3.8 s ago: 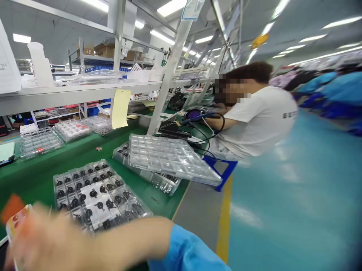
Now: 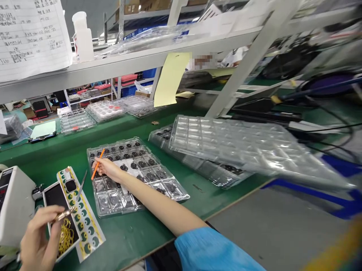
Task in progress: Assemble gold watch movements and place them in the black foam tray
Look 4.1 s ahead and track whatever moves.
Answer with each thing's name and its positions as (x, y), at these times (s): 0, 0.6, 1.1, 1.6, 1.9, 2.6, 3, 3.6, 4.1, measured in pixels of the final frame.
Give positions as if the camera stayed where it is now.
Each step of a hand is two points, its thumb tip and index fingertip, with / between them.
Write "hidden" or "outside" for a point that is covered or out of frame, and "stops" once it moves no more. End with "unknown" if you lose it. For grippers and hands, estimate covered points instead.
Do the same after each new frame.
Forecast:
orange plastic spudger: (98, 164) (110, 180) (103, 201) (98, 220) (103, 207) (104, 191) (104, 186) (102, 186) (100, 187)
gold watch movement: (65, 215) (67, 198) (73, 200) (72, 204) (74, 204) (85, 218) (83, 217) (77, 211) (78, 209)
left hand: (54, 217)/(54, 212) (67, 192)/(63, 201) (71, 196)/(77, 191) (76, 200)/(76, 195) (79, 209)/(77, 196) (88, 226)/(92, 209) (87, 220)/(90, 209) (79, 199)/(85, 205) (81, 204)/(83, 200)
right hand: (92, 158)/(89, 160) (97, 176)/(95, 188) (89, 203)/(87, 210) (91, 218)/(77, 221) (93, 210)/(82, 210) (91, 197)/(91, 203) (96, 189)/(96, 197) stops

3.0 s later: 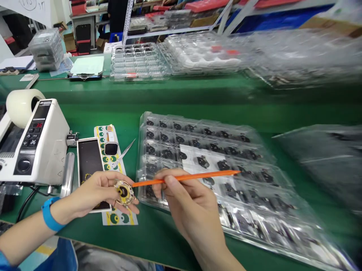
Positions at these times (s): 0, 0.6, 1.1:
orange plastic spudger: (186, 178) (182, 177) (177, 175)
gold watch movement: (124, 193) (118, 183) (117, 180)
left hand: (129, 200)/(136, 189) (126, 173)/(129, 179) (126, 178)/(127, 172)

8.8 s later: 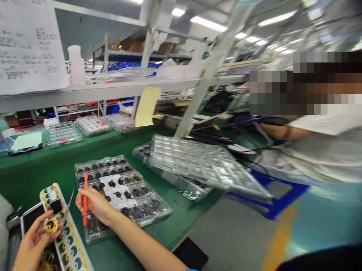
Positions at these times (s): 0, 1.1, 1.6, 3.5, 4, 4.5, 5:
orange plastic spudger: (85, 199) (74, 221) (75, 226) (120, 195) (102, 212) (69, 241) (87, 199)
gold watch movement: hidden (66, 232) (63, 226) hidden hidden (58, 215) (61, 217)
right hand: (76, 185)/(79, 202) (72, 222)/(69, 228) (69, 235)/(72, 242) (125, 192)/(126, 191) unknown

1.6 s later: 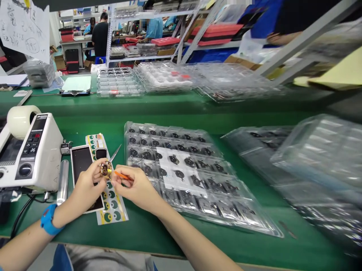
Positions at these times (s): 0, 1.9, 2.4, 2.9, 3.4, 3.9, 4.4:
orange plastic spudger: (122, 176) (181, 167) (153, 175) (116, 186) (148, 159) (140, 161) (134, 166)
gold watch movement: (106, 169) hidden hidden (107, 160) (109, 162) (113, 165) (112, 166)
right hand: (114, 180)/(116, 186) (192, 167)/(193, 166) unknown

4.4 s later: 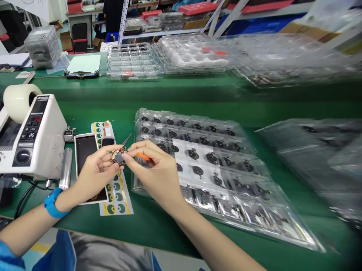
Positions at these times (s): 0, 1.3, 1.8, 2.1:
orange plastic spudger: (145, 157) (132, 182) (131, 183) (128, 182)
gold watch movement: (119, 157) (113, 160) stops
left hand: (124, 166)/(125, 149) (126, 162)/(117, 157) (120, 164)/(121, 158) (121, 165)/(120, 159)
right hand: (126, 154)/(125, 161) (124, 158)/(117, 161) (123, 162)/(116, 163) (122, 162)/(116, 163)

